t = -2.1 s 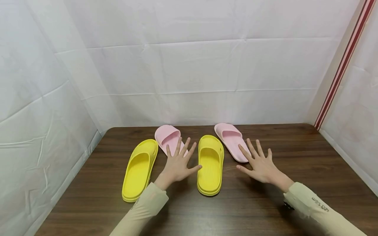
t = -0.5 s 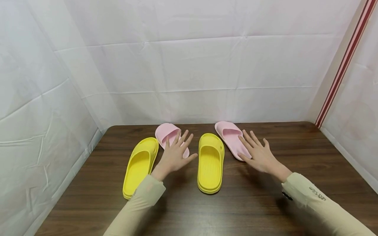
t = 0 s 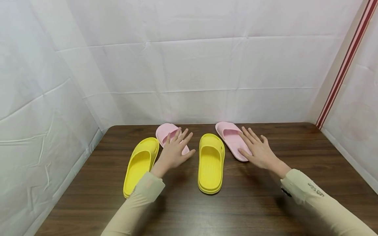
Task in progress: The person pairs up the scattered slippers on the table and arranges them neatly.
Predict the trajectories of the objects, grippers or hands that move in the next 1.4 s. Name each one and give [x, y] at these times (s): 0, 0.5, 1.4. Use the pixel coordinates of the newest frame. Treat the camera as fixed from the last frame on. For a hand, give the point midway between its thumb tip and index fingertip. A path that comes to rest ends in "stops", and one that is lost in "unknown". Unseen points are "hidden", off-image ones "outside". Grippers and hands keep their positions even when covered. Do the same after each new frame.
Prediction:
left hand: [190, 140] [186, 136] [180, 129]
right hand: [233, 139] [232, 135] [228, 129]

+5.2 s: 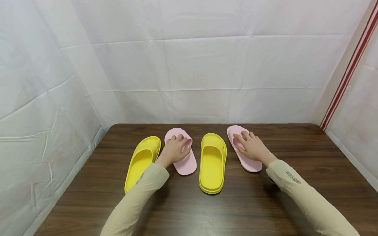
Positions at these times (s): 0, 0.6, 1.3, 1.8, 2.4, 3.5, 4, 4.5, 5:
pink slipper: [181, 151] [183, 154] [184, 157] [185, 158] [185, 159] [185, 159] [185, 158] [185, 161] [185, 163]
pink slipper: [245, 148] [247, 152] [251, 157] [252, 158] [252, 158] [252, 158] [252, 159] [256, 162] [260, 165]
right hand: [229, 140] [232, 144] [234, 148] [236, 148] [237, 145] [235, 138] [237, 140] [240, 143] [245, 145]

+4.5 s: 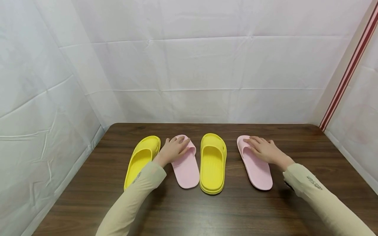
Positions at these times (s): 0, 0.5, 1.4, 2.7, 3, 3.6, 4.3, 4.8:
pink slipper: [185, 161] [185, 163] [189, 164] [214, 165] [225, 167] [238, 168] [242, 177] [240, 179]
pink slipper: [255, 162] [260, 166] [265, 169] [275, 174] [275, 175] [277, 177] [277, 180] [275, 180]
left hand: [186, 143] [187, 145] [190, 144] [216, 143] [228, 146] [239, 148] [246, 158] [245, 161]
right hand: [240, 143] [245, 146] [250, 148] [260, 151] [260, 153] [261, 155] stops

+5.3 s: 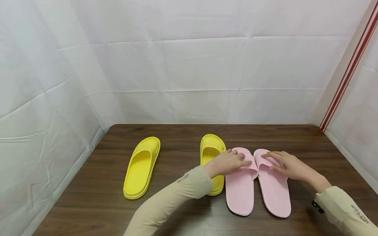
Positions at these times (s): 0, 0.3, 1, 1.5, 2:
left hand: [240, 164] [239, 167] [236, 191] [236, 202] [237, 200]
right hand: [259, 160] [260, 162] [259, 183] [261, 199] [261, 197]

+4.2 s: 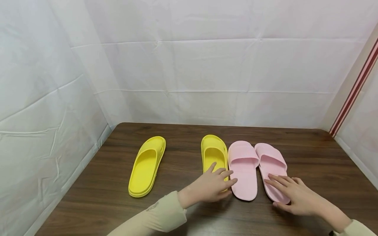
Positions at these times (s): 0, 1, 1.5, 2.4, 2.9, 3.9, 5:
yellow slipper: [146, 167] [146, 167] [146, 167] [146, 167] [148, 166] [166, 165] [186, 164]
left hand: [228, 182] [181, 173] [160, 168] [149, 178] [149, 179] [167, 178] [188, 178]
right hand: [261, 189] [242, 183] [232, 179] [215, 179] [211, 186] [209, 189] [208, 191]

